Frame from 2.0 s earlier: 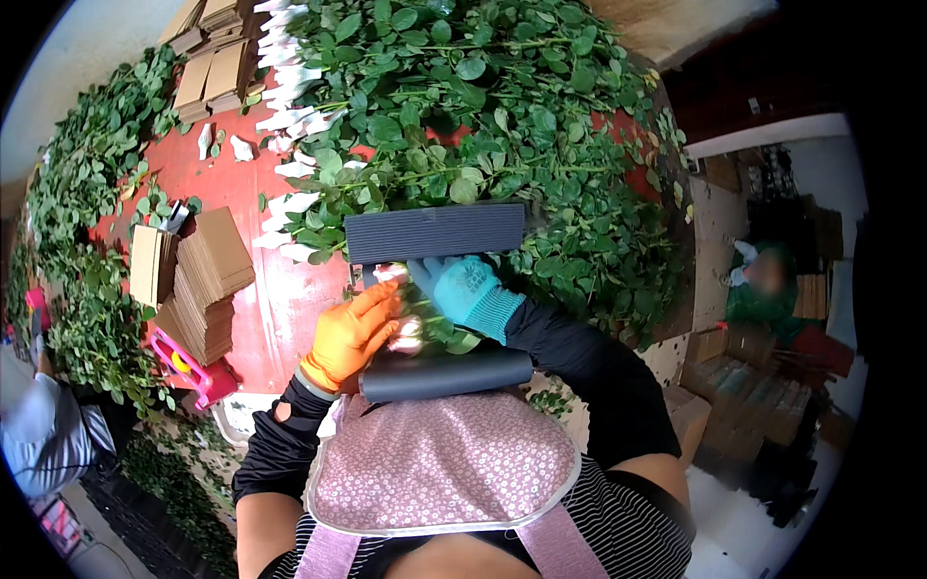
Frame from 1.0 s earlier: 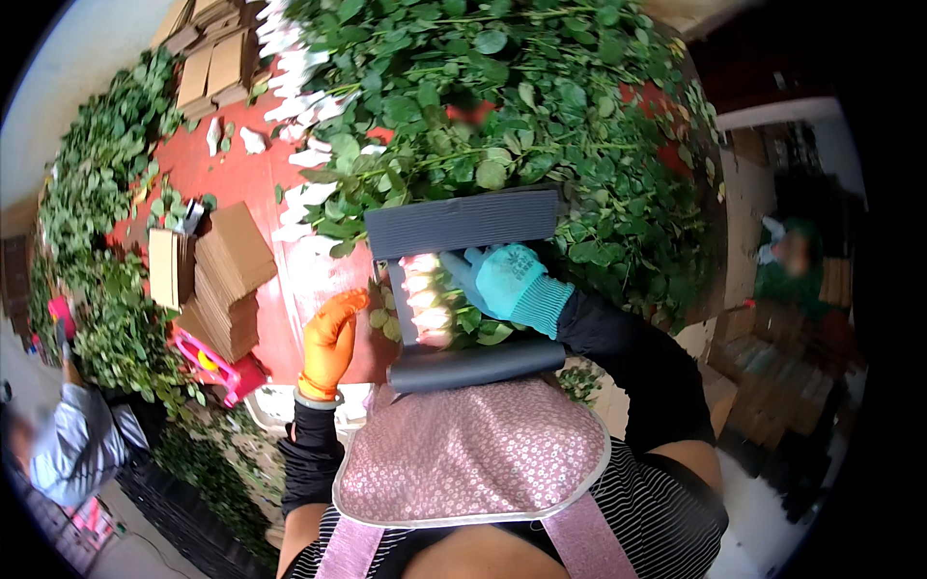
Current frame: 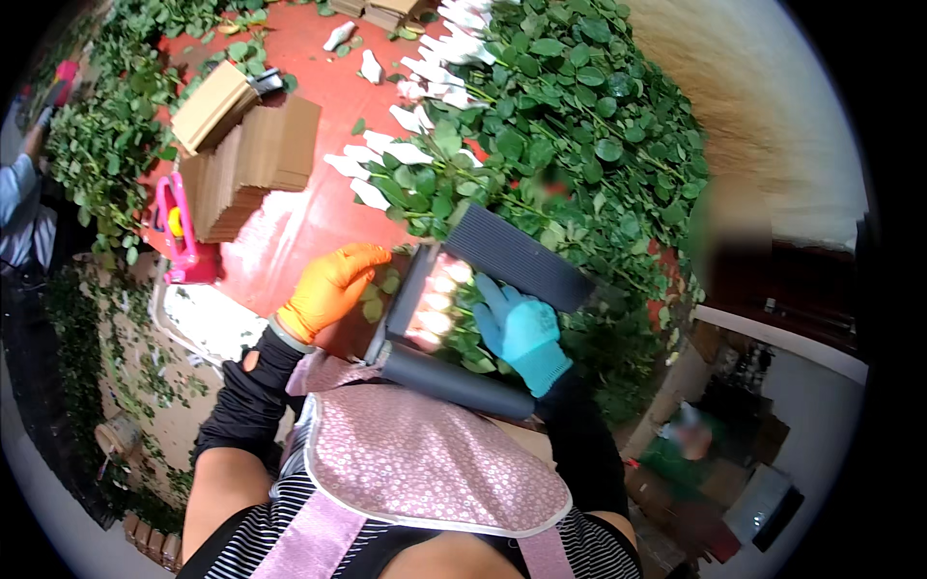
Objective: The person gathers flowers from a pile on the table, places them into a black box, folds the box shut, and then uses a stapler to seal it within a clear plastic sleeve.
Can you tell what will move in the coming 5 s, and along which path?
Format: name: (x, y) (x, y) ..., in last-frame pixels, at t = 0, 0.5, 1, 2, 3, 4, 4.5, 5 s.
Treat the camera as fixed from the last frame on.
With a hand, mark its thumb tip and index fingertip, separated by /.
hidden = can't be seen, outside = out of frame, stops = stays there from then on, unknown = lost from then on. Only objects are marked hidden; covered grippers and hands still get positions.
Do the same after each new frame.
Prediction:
black corrugated wrapping sheet: (488, 318) (477, 329) (503, 346) (484, 317) stops
brown cardboard divider: (282, 143) (282, 143) (282, 143) (282, 143) (282, 143) (288, 139) (270, 130) (447, 310)
left hand: (365, 273)/(384, 256) (348, 336)/(367, 320) (347, 348)/(374, 286) (420, 326)/(433, 318) (422, 328)/(456, 289) (289, 138)/(257, 98) (261, 140)/(263, 128) (431, 314)/(436, 308)
right hand: (482, 308)/(485, 278) (495, 409)/(497, 351) (538, 359)/(523, 317) (461, 327)/(466, 292) (455, 325)/(464, 293) (451, 341)/(459, 291) (447, 339)/(455, 290) (473, 335)/(476, 307)

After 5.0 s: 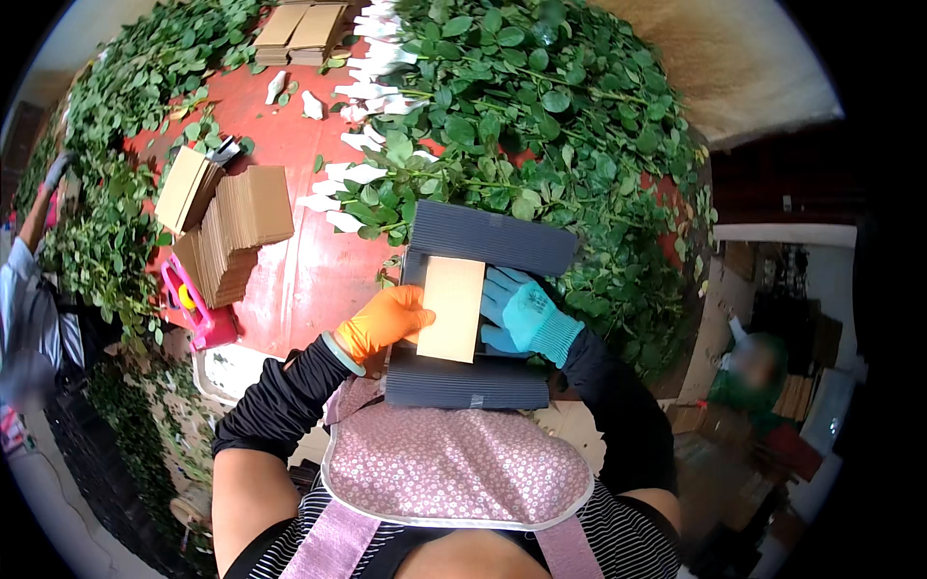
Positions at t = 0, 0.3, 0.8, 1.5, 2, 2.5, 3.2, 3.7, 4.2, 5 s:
rose with white net sleeve: hidden hidden hidden hidden hidden hidden hidden hidden (500, 198) (591, 291)
left hand: (435, 316)/(440, 309) (439, 312)/(433, 313) (421, 288)/(402, 289) (408, 295)/(395, 289) (408, 264)/(410, 254) (408, 315)/(403, 280) (422, 337)/(440, 276) (432, 338)/(442, 279) (443, 337)/(452, 281) (430, 315)/(452, 286)
right hand: (481, 325)/(477, 297) (475, 354)/(465, 302) (470, 345)/(456, 289) (462, 347)/(451, 287) (456, 349)/(449, 289) (453, 350)/(446, 290) (449, 352)/(443, 292) (453, 349)/(447, 294) (496, 196)/(494, 174) (604, 295)/(600, 285)

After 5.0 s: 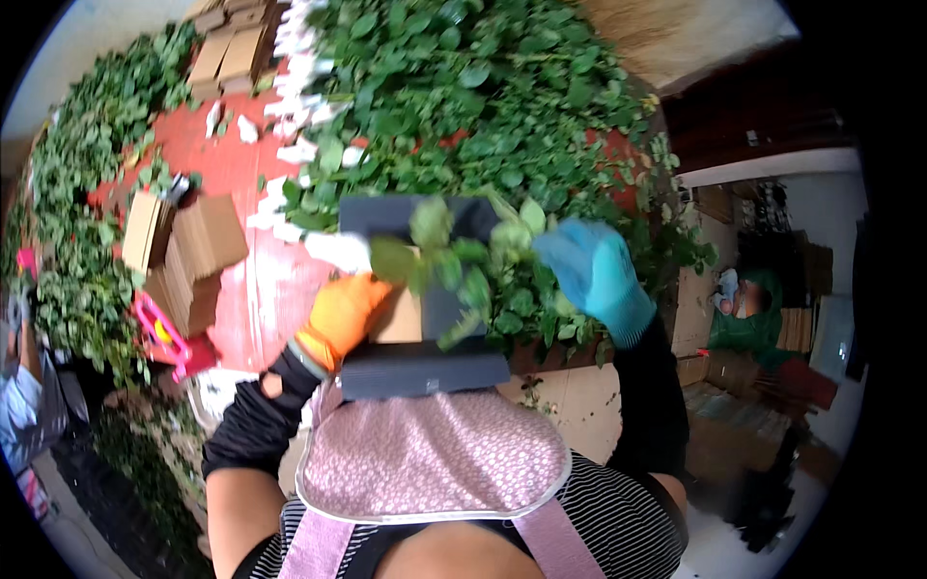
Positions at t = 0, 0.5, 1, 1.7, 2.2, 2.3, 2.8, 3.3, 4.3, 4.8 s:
rose with white net sleeve: (533, 255) (504, 333) stops
rose with white net sleeve: hidden hidden hidden (467, 179) (439, 145) (436, 147) (569, 253) (559, 313) (529, 320) (525, 316)
thin reddish shoot: hidden hidden hidden hidden (336, 158) (306, 175) (488, 228) (473, 305) (430, 305) (464, 292)
left hand: (385, 308)/(400, 276) (385, 328)/(404, 272) (375, 342)/(394, 280) (387, 347)/(399, 284) (388, 344)/(401, 284) (390, 344)/(403, 284) (390, 342)/(395, 265) (386, 337)/(388, 254) (383, 338)/(400, 309) (386, 338)/(398, 313)
right hand: (554, 257)/(546, 248) (528, 337)/(521, 329) (524, 322)/(517, 301) (439, 170)/(441, 165) (437, 141)/(430, 132) (444, 156)/(430, 140) (597, 255)/(594, 240) (581, 315)/(579, 301) (459, 320)/(462, 299) (511, 284)/(499, 276)

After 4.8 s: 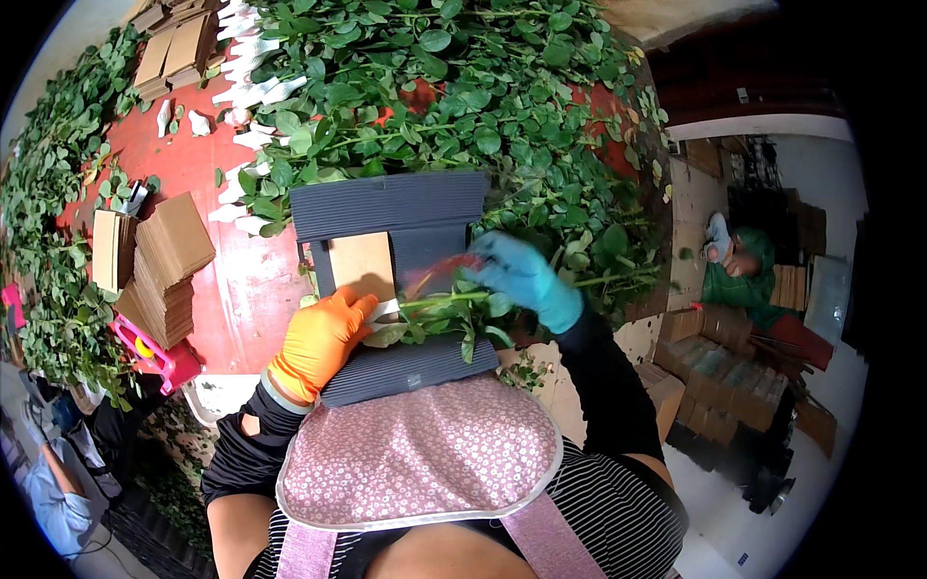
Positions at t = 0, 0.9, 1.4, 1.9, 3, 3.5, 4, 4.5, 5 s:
rose with white net sleeve: hidden hidden (420, 57) (419, 107) (420, 169) (400, 132) outside hidden hidden
right hand: (490, 258)/(476, 250) (439, 213)/(426, 193) (397, 69)/(389, 50) (415, 103)/(405, 96) (337, 31)/(337, 14) (397, 141)/(378, 125) outside (379, 174)/(360, 158) (377, 71)/(356, 63)

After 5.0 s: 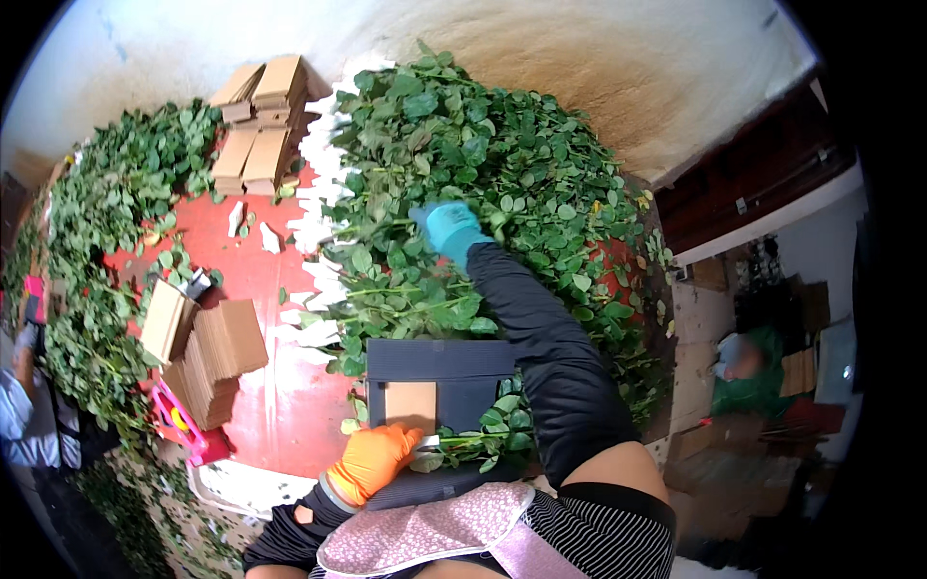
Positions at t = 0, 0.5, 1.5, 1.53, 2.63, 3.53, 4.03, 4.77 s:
rose with white net sleeve: (442, 220) (565, 245) (524, 413) stops
rose with white net sleeve: hidden hidden hidden hidden hidden (455, 232) (439, 233) (628, 182)
left hand: (412, 455)/(419, 433) (411, 458)/(421, 435) (407, 446)/(410, 410) (407, 446)/(410, 410) (410, 448)/(412, 415) (412, 447)/(416, 417) (414, 446)/(415, 421) (403, 446)/(408, 415)
right hand: (436, 227)/(417, 215) (587, 260)/(572, 230) (530, 396)/(522, 380) (520, 374)/(511, 354) (567, 199)/(566, 192) (438, 240)/(435, 231) (437, 258)/(424, 238) (602, 168)/(600, 151)

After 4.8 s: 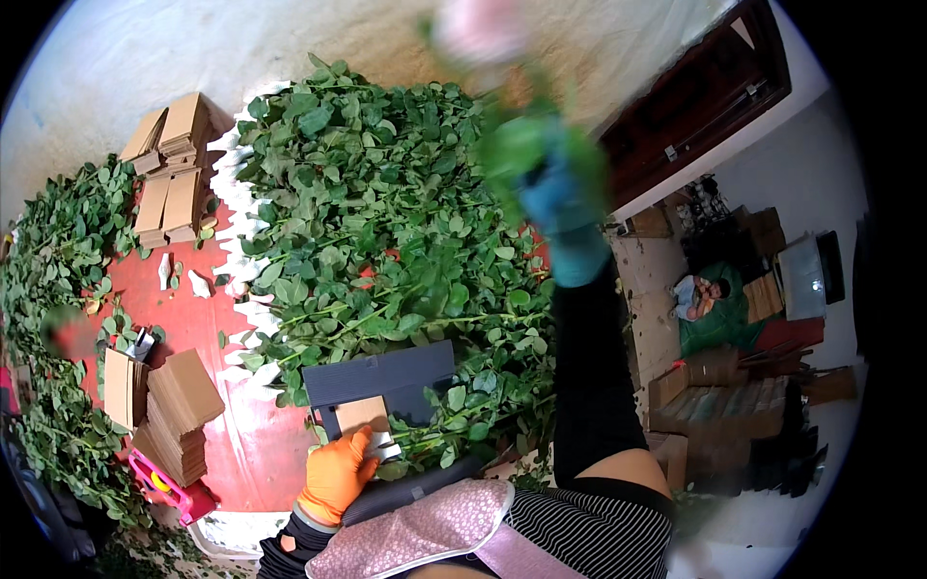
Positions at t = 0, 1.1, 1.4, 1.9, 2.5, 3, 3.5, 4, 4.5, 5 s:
rose with white net sleeve: (539, 159) (481, 392) (481, 398) (472, 405) stops
rose with white net sleeve: hidden hidden hidden (364, 220) (409, 182) (479, 317) (488, 367) (465, 396) stops
left hand: (374, 462)/(370, 431) (373, 444)/(372, 426) (372, 442)/(372, 405) (375, 446)/(374, 410) (377, 440)/(377, 404) (378, 440)/(375, 405) (376, 441)/(371, 405) (370, 442)/(371, 412) (367, 441)/(364, 409) (365, 440)/(363, 406)
right hand: (508, 151)/(504, 133) (462, 407)/(458, 398) (460, 415)/(452, 404) (350, 240)/(343, 231) (423, 205)/(403, 191) (496, 313)/(492, 302) (505, 378)/(500, 369) (455, 427)/(451, 407) (403, 550)/(404, 530) (402, 565)/(408, 548)

